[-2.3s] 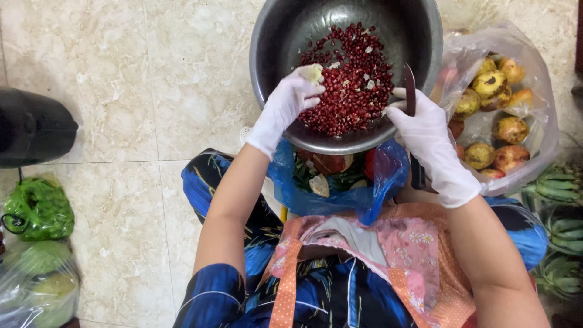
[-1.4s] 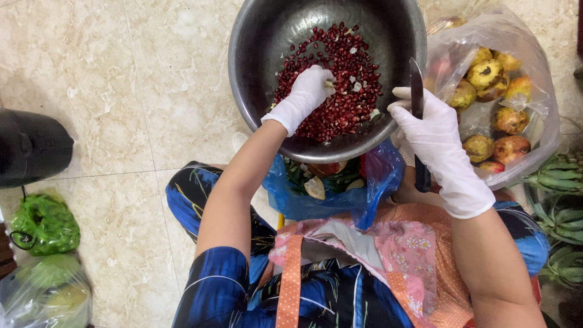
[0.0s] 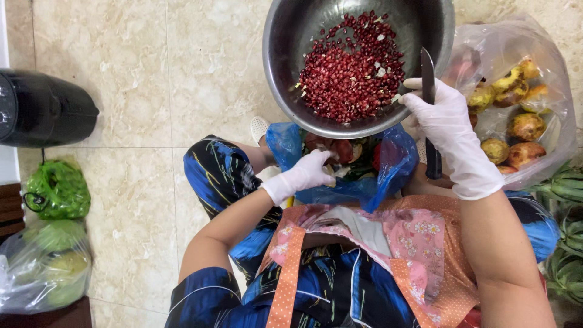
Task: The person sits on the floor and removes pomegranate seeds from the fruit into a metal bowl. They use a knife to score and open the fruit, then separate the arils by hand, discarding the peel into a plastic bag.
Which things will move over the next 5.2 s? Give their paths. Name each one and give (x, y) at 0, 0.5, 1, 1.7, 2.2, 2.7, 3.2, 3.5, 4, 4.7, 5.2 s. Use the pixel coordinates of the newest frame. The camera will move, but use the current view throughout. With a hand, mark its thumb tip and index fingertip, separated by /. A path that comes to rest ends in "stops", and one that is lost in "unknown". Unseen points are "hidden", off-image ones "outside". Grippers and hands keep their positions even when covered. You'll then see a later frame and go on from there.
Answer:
metal bowl of pomegranate seeds: (358, 43) (358, 47) (356, 48) (351, 49) (342, 54) (341, 55) (340, 57) (340, 56) (338, 57) stops
black-handled knife: (431, 113) (433, 112) (452, 108) (421, 117) (415, 122) (414, 120) (413, 120) (413, 120) (410, 119) (407, 119) (406, 120)
bits of white pomegranate membrane: hidden hidden (322, 86) (344, 86) (368, 78) (338, 66) (341, 64) (346, 77) (353, 78) (358, 49) (354, 31)
left hand: (334, 179)/(337, 155) (303, 80)/(304, 82) (321, 88)/(330, 80) (345, 81)/(350, 84) (381, 74)/(380, 72) (341, 69)/(345, 66) (348, 58)/(349, 58) (346, 75)/(349, 73) (350, 79)/(357, 77) (359, 41)/(363, 44) (359, 24)/(361, 24)
right hand: (405, 98)/(406, 86) (408, 98)/(407, 86) (430, 88)/(448, 71) (413, 100)/(453, 69) (405, 104)/(440, 71) (404, 104)/(431, 68) (403, 105)/(429, 72) (402, 105)/(426, 72) (401, 104)/(426, 72) (398, 108)/(423, 77) (396, 109)/(418, 81)

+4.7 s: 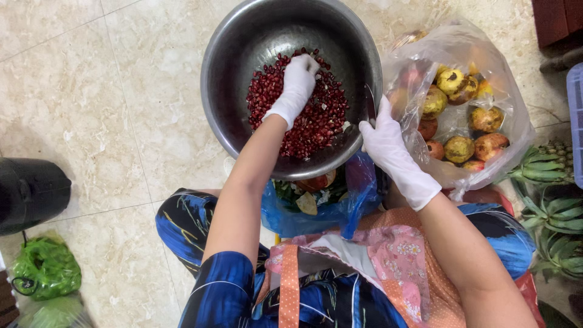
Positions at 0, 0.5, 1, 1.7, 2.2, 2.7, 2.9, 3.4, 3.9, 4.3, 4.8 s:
metal bowl of pomegranate seeds: (291, 87) (290, 88) (292, 87) (291, 86) (289, 87) (289, 85) (289, 86) (296, 80) (307, 70) (306, 69) (304, 75)
black-handled knife: (374, 132) (373, 133) (375, 133) (372, 132) (371, 132) (371, 131) (370, 132) (379, 128) (392, 119) (405, 123) (384, 137)
bits of white pomegranate membrane: (314, 71) (306, 55) (310, 69) (313, 87) (319, 98) (327, 112) (339, 120) (314, 138) (294, 139) (316, 177) hidden
left hand: (314, 63)/(318, 65) (310, 48)/(311, 48) (320, 74)/(317, 72) (315, 82)/(316, 77) (329, 100)/(330, 96) (336, 104)/(333, 104) (341, 118)/(343, 111) (312, 127)/(313, 126) (291, 129)/(296, 124) (322, 175)/(324, 168) (315, 144)/(317, 136)
right hand: (363, 124)/(380, 89) (362, 125)/(376, 94) (363, 124)/(379, 92) (361, 121)/(375, 90) (360, 119)/(372, 89) (360, 117)/(372, 89) (359, 119)/(371, 90) (366, 113)/(383, 85) (375, 107)/(393, 79) (382, 105)/(405, 74) (368, 125)/(400, 92)

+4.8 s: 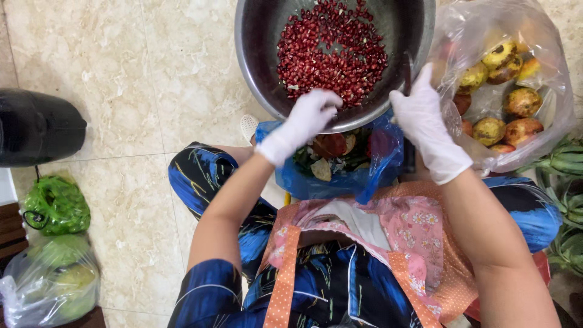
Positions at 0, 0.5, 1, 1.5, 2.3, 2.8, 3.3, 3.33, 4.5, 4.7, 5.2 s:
metal bowl of pomegranate seeds: (335, 35) (335, 35) (337, 34) (334, 37) (326, 40) (326, 42) (326, 40) (327, 40) (329, 30) stops
black-handled knife: (409, 112) (407, 116) (408, 115) (405, 116) (395, 121) (394, 119) (396, 117) (396, 118) (375, 93) (383, 81) (379, 89)
pale pomegranate pith scraps: hidden (326, 60) (326, 60) (325, 60) (344, 31) (336, 45) (338, 95) (337, 94) (334, 89) (332, 151) hidden
left hand: (335, 112)/(339, 104) (299, 55)/(304, 51) (311, 78)/(312, 77) (325, 59)/(323, 59) (351, 37)/(344, 26) (338, 44)/(350, 37) (339, 96)/(341, 93) (339, 94)/(341, 92) (329, 86)/(335, 84) (341, 144)/(339, 144) (306, 109)/(327, 98)
right hand: (395, 96)/(435, 65) (394, 98)/(432, 69) (395, 97)/(433, 70) (393, 101)/(426, 75) (382, 104)/(416, 76) (382, 105)/(418, 77) (383, 103)/(419, 72) (384, 103)/(419, 73) (349, 81)/(350, 80) (360, 73)/(381, 54) (345, 83)/(354, 66)

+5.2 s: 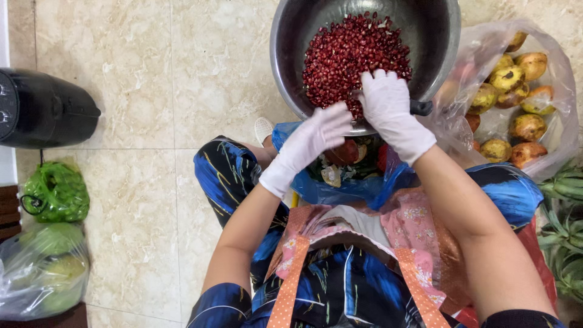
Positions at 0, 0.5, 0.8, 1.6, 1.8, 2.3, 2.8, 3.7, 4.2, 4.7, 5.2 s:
black-handled knife: (394, 102) (395, 105) (395, 105) (395, 105) (395, 105) (395, 105) (395, 105) (390, 119) (418, 96) (383, 139) (359, 134)
yellow pomegranate: (507, 77) (507, 77) (507, 77) (466, 96) (442, 131) (412, 159) (416, 160) (324, 96) (321, 84) (339, 96) (323, 99)
brownish-yellow pomegranate: hidden hidden hidden hidden hidden hidden (485, 76) (361, 68) stops
clear plastic bag of pomegranates: (504, 103) (504, 103) (489, 110) (480, 114) (480, 115) (466, 130) (493, 109) (504, 106) stops
left hand: (321, 116)/(341, 108) (350, 79)/(380, 71) (407, 161)/(418, 137) (436, 149)/(426, 111) (445, 131)/(433, 111) (417, 162)/(407, 149) (419, 165)/(411, 150) (315, 93)/(326, 82) (312, 82)/(320, 64) (342, 118)/(335, 75) (330, 120)/(321, 75)
right hand: (359, 96)/(368, 80) (354, 121)/(355, 116) (510, 103)/(506, 89) (465, 95)/(464, 88) (463, 107)/(439, 109) (464, 57)/(472, 55) (489, 79)/(464, 80) (355, 115)/(380, 61) (406, 86)/(409, 80) (363, 125)/(361, 96) (339, 122)/(343, 94)

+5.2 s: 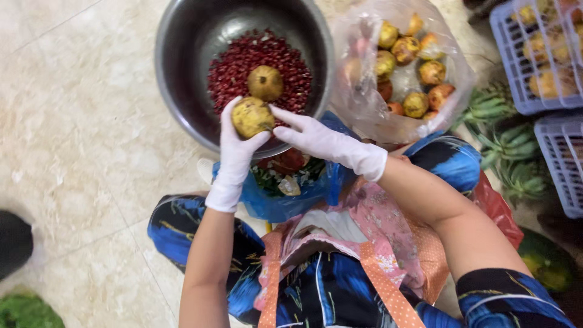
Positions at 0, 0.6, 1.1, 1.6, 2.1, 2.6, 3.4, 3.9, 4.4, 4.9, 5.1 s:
black-handled knife: (296, 138) (295, 143) (319, 133) (315, 127) (315, 129) (314, 128) (314, 129) (316, 125) (322, 125) (332, 122) (334, 127)
yellow pomegranate: (252, 118) (253, 130) (270, 118) (275, 110) (270, 118) (270, 108) (270, 119) (276, 115) (279, 106) (267, 115) (261, 112)
round cap of pomegranate peel: hidden hidden hidden hidden hidden hidden hidden (277, 102) (286, 77) (291, 82) (290, 91)
left hand: (268, 134)/(240, 97) (236, 121)/(256, 108) (246, 106)/(274, 100) (294, 123)/(264, 95) (266, 116)/(280, 105) (281, 113)/(258, 94) (257, 110)/(279, 108) (263, 105)/(282, 106) (274, 118)/(268, 91) (259, 138)/(259, 93) (257, 124)/(248, 89)
right hand: (277, 132)/(269, 105) (284, 143)/(269, 113) (303, 125)/(289, 102) (307, 123)/(294, 96) (307, 128)/(291, 107) (301, 126)/(291, 99) (305, 132)/(288, 106) (293, 116)/(285, 95) (309, 77)/(314, 111) (313, 76)/(319, 107) (309, 87)/(319, 117)

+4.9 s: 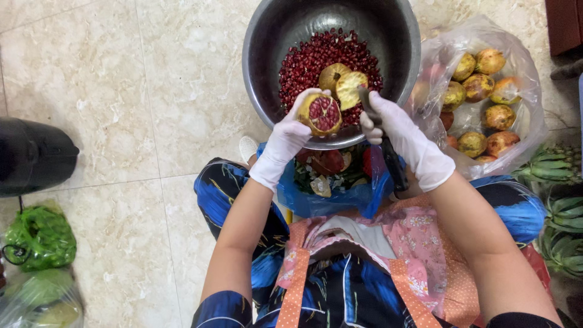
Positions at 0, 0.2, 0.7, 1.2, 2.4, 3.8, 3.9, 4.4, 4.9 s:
black-handled knife: (382, 138) (382, 144) (379, 170) (368, 151) (368, 153) (363, 152) (363, 153) (357, 146) (359, 141)
yellow pomegranate: (320, 114) (314, 109) (311, 106) (321, 110) (329, 102) (323, 102) (323, 102) (316, 105) (317, 110)
round cap of pomegranate peel: (351, 89) (348, 98) (341, 185) stops
left hand: (306, 133)/(317, 91) (307, 119)/(308, 84) (305, 100)/(306, 84) (322, 103)/(320, 88) (319, 94)/(319, 81) (321, 96)/(312, 86) (327, 97)/(312, 86) (304, 95)/(316, 95) (299, 89)/(328, 106)
right hand: (373, 90)/(369, 121) (366, 99)/(366, 130) (351, 152)/(342, 126) (342, 136)/(338, 104) (346, 124)/(343, 100) (341, 126)/(344, 101) (341, 126)/(344, 101) (338, 136)/(342, 98) (345, 137)/(341, 102)

